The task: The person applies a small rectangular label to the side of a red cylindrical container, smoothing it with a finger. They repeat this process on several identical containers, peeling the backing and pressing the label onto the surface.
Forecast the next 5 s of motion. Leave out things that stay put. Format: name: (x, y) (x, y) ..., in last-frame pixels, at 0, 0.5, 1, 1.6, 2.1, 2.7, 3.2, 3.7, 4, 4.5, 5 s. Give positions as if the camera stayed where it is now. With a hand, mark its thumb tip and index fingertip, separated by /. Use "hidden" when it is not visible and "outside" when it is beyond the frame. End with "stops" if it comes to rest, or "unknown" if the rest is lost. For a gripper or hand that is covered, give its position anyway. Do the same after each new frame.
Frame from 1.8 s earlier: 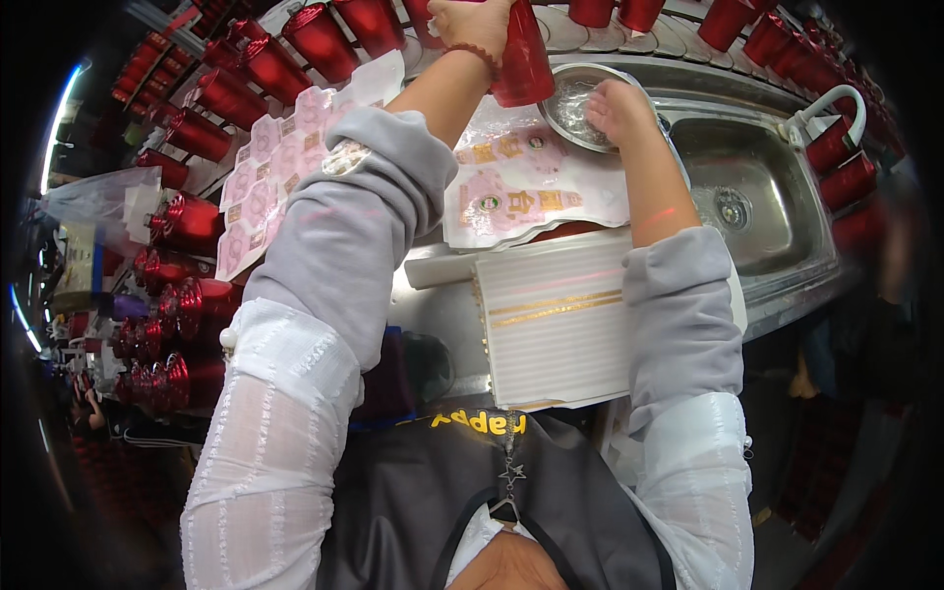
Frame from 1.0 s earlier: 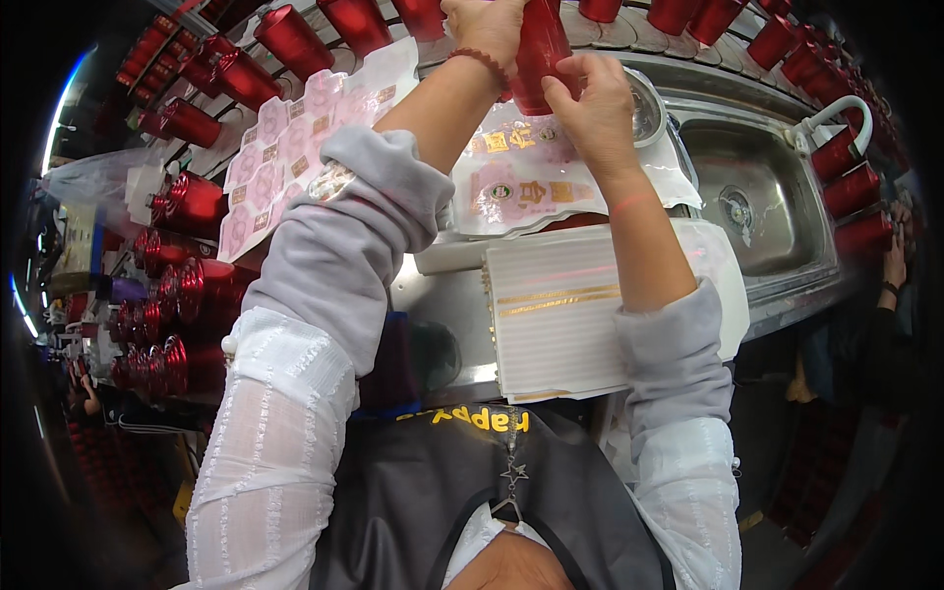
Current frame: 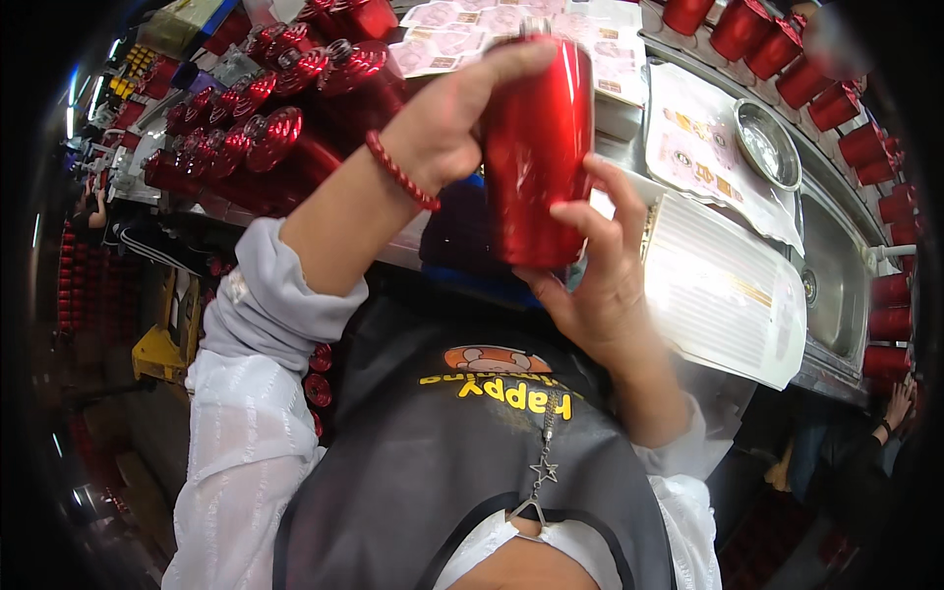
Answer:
red metallic bottle: (538, 147) (514, 168) (509, 169) (517, 160) stops
clear label with gold print: hidden (495, 183) (502, 186) (512, 169) (511, 167) (512, 170) (512, 170) (519, 175) (521, 172) (509, 161) (506, 161)
left hand: (547, 45)/(563, 59) (522, 83)/(542, 106) (518, 107)/(540, 125) (494, 106)/(498, 103) (512, 106)/(489, 71) (487, 175)/(495, 161) (490, 179)/(496, 164) (507, 196)/(499, 175) (504, 187)/(501, 176) (498, 192)/(491, 181) (492, 188)/(483, 180)
right hand: (530, 257)/(564, 195) (508, 256)/(544, 209) (508, 263)/(544, 220) (514, 254)/(550, 208) (514, 265)/(558, 189) (576, 218)/(535, 187) (582, 222)/(522, 197) (596, 221)/(542, 189) (579, 218)/(551, 194) (542, 188)/(538, 167) (546, 188)/(543, 172)

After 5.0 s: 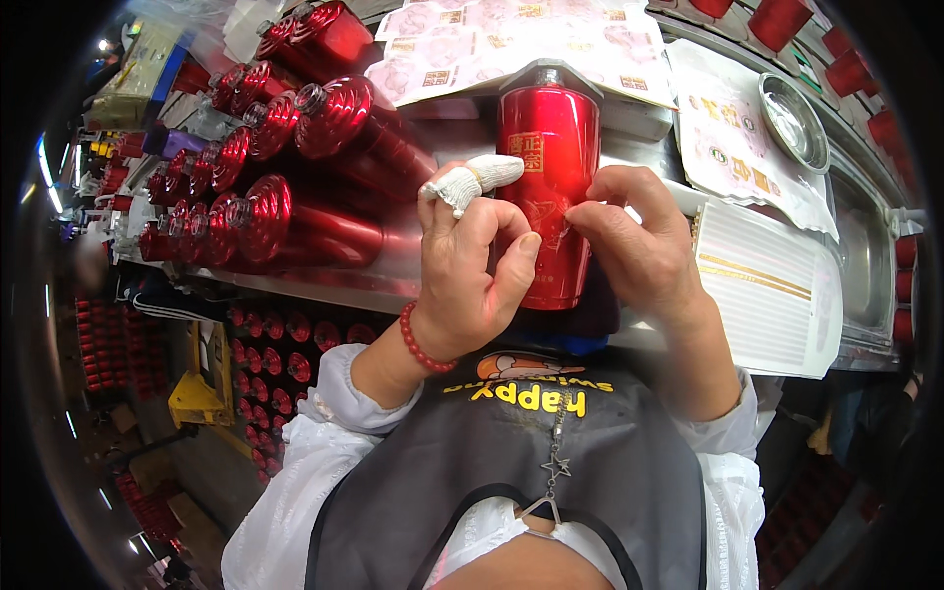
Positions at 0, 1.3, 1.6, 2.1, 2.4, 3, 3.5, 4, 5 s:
clear label with gold print: (540, 204) (541, 202) (542, 201) (541, 201) (540, 202) (533, 206) (535, 205) (534, 205) (529, 186)
left hand: (530, 240)/(519, 232) (541, 227)/(534, 202) (539, 225)/(533, 201) (535, 231)/(528, 203) (536, 236)/(528, 204) (514, 235)/(508, 205) (508, 235)/(510, 213) (501, 235)/(504, 210) (560, 323)/(562, 247)
right hand: (589, 229)/(586, 215) (592, 249)/(577, 231) (575, 208)/(595, 196) (575, 211)/(593, 188) (573, 208)/(594, 180) (613, 209)/(600, 191) (600, 259)/(586, 240) (577, 290)/(588, 228) (597, 241)/(603, 242)

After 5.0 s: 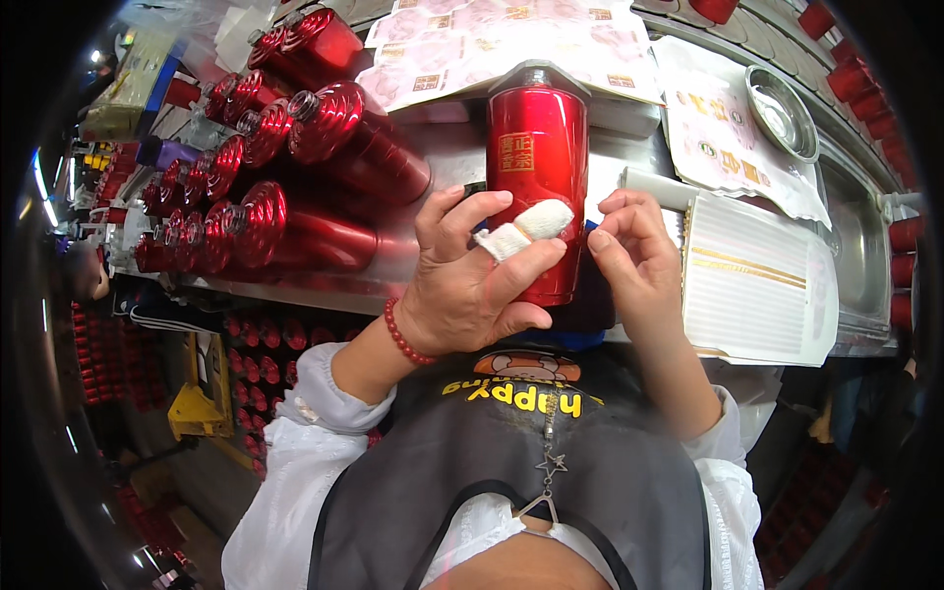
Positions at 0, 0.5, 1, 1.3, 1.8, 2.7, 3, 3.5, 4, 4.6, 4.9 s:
red metallic bottle: (537, 192) (540, 189) (536, 192) (533, 192) (542, 190) (542, 191) (539, 192) (539, 191) (539, 191) (536, 188) (518, 198)
clear label with gold print: (521, 184) (521, 175) (526, 205) (523, 205) (536, 220) (533, 235) (541, 209) (540, 210) (531, 217) (519, 198) (495, 203)
left hand: (556, 320)/(556, 245) (560, 302)/(563, 212) (539, 295)/(520, 200) (537, 291)/(497, 185) (515, 221)/(546, 194) (540, 222)/(559, 217) (516, 226)/(542, 225) (510, 228)/(535, 226) (496, 224)/(525, 205) (496, 78)/(526, 88) (521, 79)/(543, 101)
right hand: (590, 238)/(597, 239) (620, 236)/(623, 240) (563, 285)/(581, 209) (582, 235)/(579, 222) (615, 222)/(605, 230) (585, 226)/(592, 228) (563, 225)/(582, 222) (565, 227)/(585, 220) (575, 241)/(577, 195) (666, 203)/(666, 206) (765, 104)/(760, 87)

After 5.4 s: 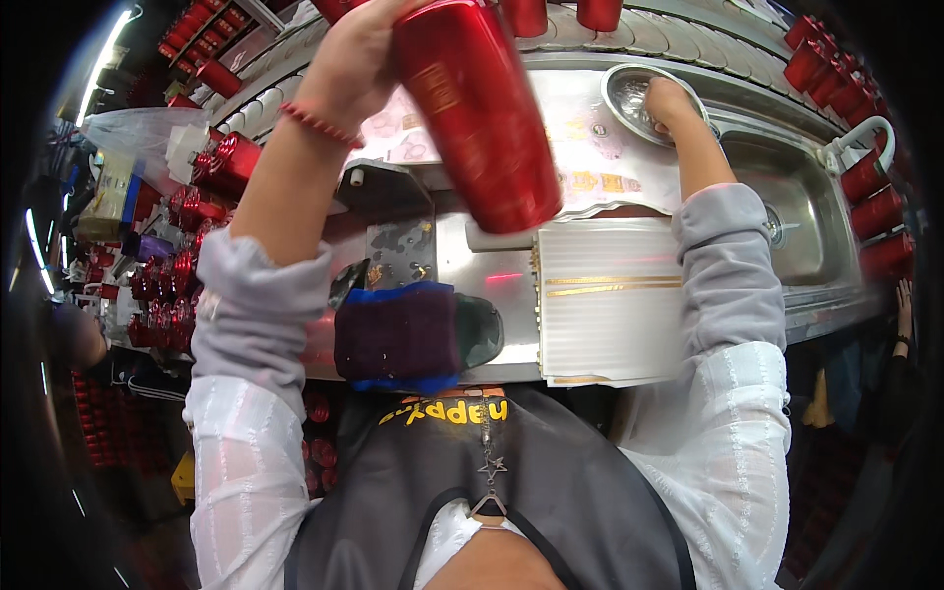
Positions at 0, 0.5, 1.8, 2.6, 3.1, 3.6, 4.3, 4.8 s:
red metallic bottle: (479, 111) (600, 43) (565, 48) (464, 139) (380, 291) (375, 263) (367, 270) (367, 271)
clear label with gold print: (460, 124) (602, 47) (562, 53) (464, 149) (377, 302) (373, 267) (365, 276) (365, 277)
left hand: outside/(442, 2) outside outside (409, 31)/(424, 51) (351, 169)/(372, 189) (328, 163)/(361, 176) (368, 327)/(364, 308) (368, 329)/(366, 312)
right hand: (649, 103)/(651, 102) (652, 80)/(655, 82) (637, 69)/(624, 67) (534, 262)/(517, 115) (410, 382)/(403, 292) (397, 348)/(399, 266) (405, 347)/(400, 263) (405, 349)/(397, 264)

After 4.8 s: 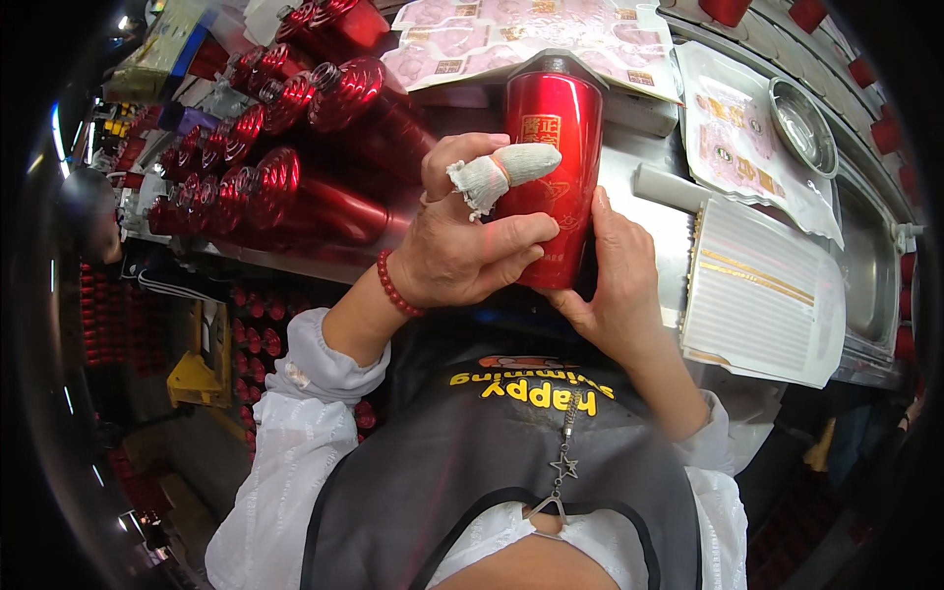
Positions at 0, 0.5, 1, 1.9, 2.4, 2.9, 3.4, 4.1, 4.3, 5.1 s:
clear label with gold print: (546, 186) (545, 186) (541, 162) (558, 184) (551, 184) (543, 191) (535, 190) stops
left hand: (535, 248)/(547, 228) (528, 243)/(530, 227) (535, 267)/(534, 243) (533, 272)/(492, 176) (529, 279)/(492, 184) stops
right hand: (550, 282)/(602, 184) (551, 286)/(598, 187) (551, 287)/(601, 186) (585, 297)/(587, 253) (613, 267)/(616, 246) (591, 226)/(601, 207) (581, 224)/(598, 204) (578, 233)/(596, 207) stops

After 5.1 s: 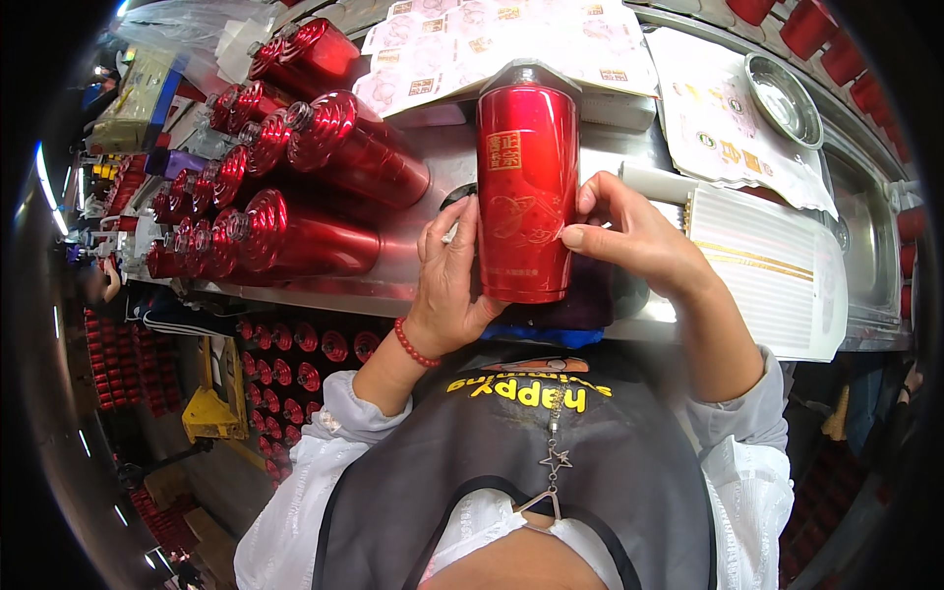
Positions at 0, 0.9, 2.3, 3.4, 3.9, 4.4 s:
clear label with gold print: (516, 204) hidden (475, 205) (571, 40) outside hidden
left hand: (524, 295)/(473, 196) (546, 235)/(536, 207) (415, 204)/(428, 193) (492, 1)/(506, 6) (479, 131)/(470, 110) (492, 120)/(547, 127)
right hand: (565, 241)/(584, 213) (577, 227)/(584, 226) (601, 209)/(601, 212) (632, 26)/(631, 28) outside (698, 52)/(696, 47)

